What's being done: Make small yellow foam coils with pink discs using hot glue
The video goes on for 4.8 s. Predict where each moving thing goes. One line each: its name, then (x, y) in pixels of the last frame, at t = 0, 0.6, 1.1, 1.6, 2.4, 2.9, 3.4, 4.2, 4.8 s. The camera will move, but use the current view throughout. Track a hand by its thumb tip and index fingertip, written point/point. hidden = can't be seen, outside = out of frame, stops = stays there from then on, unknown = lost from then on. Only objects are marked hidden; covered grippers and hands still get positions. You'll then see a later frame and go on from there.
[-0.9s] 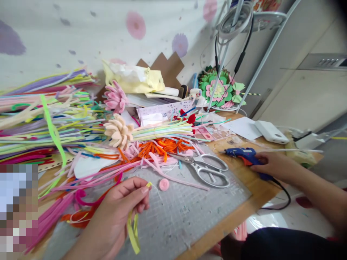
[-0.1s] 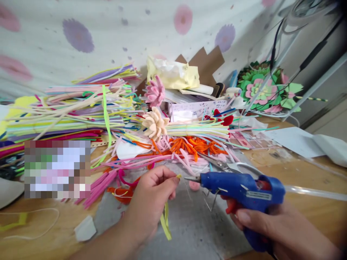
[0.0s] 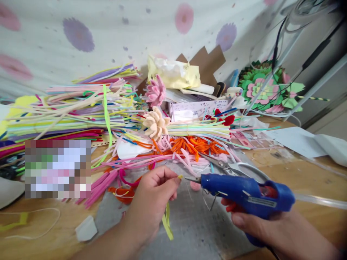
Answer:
blue hot glue gun: (250, 196) (253, 204) (256, 205) (256, 205) (259, 191) (327, 173) (311, 172) (317, 177) (317, 177)
yellow foam strip: (167, 217) (168, 218) (169, 220) (170, 221) (168, 218) (171, 217) (168, 217) (165, 224) (167, 234)
left hand: (179, 177)/(178, 185) (185, 181)/(184, 183) (183, 183)/(189, 186) (184, 184)/(188, 187) (184, 181)/(185, 185) (184, 181)/(183, 183) (186, 181)/(186, 185) (185, 184)/(185, 193) (191, 187)/(189, 194)
right hand: (226, 211)/(227, 205) (232, 210)/(242, 226) (229, 208)/(244, 227) (230, 208)/(245, 228) (233, 201)/(233, 197) (313, 165)/(309, 178) (297, 173)/(293, 172) (189, 183)/(182, 184) (189, 185)/(192, 189)

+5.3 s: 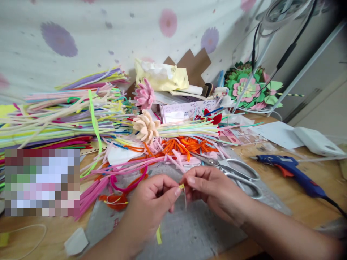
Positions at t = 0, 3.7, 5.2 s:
yellow foam strip: (159, 233) (162, 210) (165, 211)
left hand: (180, 188)/(180, 198) (170, 172)/(168, 180) (168, 174)/(167, 181)

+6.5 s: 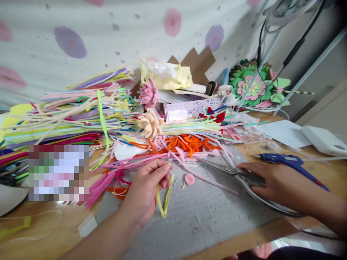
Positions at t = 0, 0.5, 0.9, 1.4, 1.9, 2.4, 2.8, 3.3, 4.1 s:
yellow foam strip: (163, 209) (163, 211) (162, 208) (168, 214) (168, 212) (168, 214) (167, 220) (159, 221) (163, 219)
small yellow foam scrap with white thread: (182, 185) (182, 185) (182, 183) (189, 177) (205, 173) (216, 158) (216, 171) stops
left hand: (172, 166)/(169, 173) (174, 167)/(172, 171) (172, 163)/(172, 167) (189, 180)/(187, 178) (182, 176)/(179, 184) (186, 186)/(183, 193) (192, 196)/(191, 203) (185, 180)/(181, 187) (187, 190)/(184, 196)
right hand: (251, 183)/(236, 167) (188, 179)/(186, 183) (184, 177)/(183, 180) (193, 178)/(195, 183) (202, 166)/(200, 166) (219, 158)/(214, 156) (219, 155)/(214, 156) (178, 179)/(186, 187) (184, 195)/(193, 196)

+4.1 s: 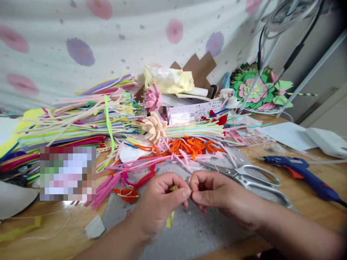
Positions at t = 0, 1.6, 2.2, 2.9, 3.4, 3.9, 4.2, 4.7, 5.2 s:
yellow foam strip: (170, 218) (170, 209) (166, 195) (173, 204) (173, 204) (178, 193) (195, 179) (209, 217) (186, 227)
left hand: (193, 191)/(190, 196) (178, 166)/(174, 169) (162, 157)/(160, 155) (179, 171)/(184, 174) (186, 182)/(184, 193) (187, 180)/(185, 191) (188, 183)/(184, 193) (193, 190)/(194, 190) (197, 189)/(193, 197)
right hand: (190, 194)/(198, 196) outside outside/(177, 215) (190, 193)/(188, 185) (194, 177)/(200, 186) (197, 178)/(201, 186) (225, 161)/(232, 171) (220, 190)/(227, 196) (195, 186)/(196, 192)

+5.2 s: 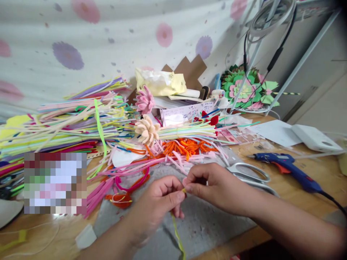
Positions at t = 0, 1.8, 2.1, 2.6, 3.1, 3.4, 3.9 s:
blue hot glue gun: (286, 164) hidden (238, 160) (221, 176) (226, 180) (227, 181) (228, 183)
yellow foam strip: (177, 231) (159, 224) (156, 222) (155, 214) stops
left hand: (187, 192)/(184, 199) (173, 177)/(170, 187) (170, 175)/(167, 186) (167, 173)/(165, 186) (167, 175)/(168, 184) (167, 176)/(169, 185) (171, 176)/(169, 185)

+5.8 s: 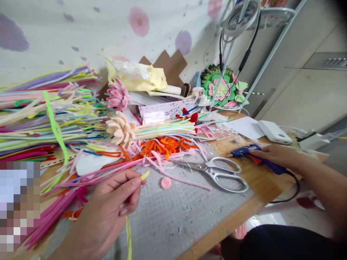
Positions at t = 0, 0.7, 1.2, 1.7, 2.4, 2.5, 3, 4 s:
blue hot glue gun: (256, 153) (246, 159) stops
yellow foam strip: (128, 231) (127, 229) (128, 228) (129, 236) (127, 238) (127, 238) stops
small yellow foam scrap with white thread: (190, 169) (190, 169) (189, 171) (169, 189) hidden hidden hidden hidden
left hand: (143, 178)/(138, 190) (144, 176)/(142, 183) (146, 176)/(143, 186) (146, 178)/(142, 190) (147, 180)/(144, 191) (148, 180)/(143, 193) (148, 180)/(142, 195) (147, 181)/(145, 189)
right hand: (251, 145)/(261, 163) (191, 159)/(188, 163) (187, 165)/(189, 167) (171, 175)/(173, 185) (156, 189)/(155, 195) (156, 191)/(155, 197) (158, 190)/(153, 192) (159, 187)/(156, 186)

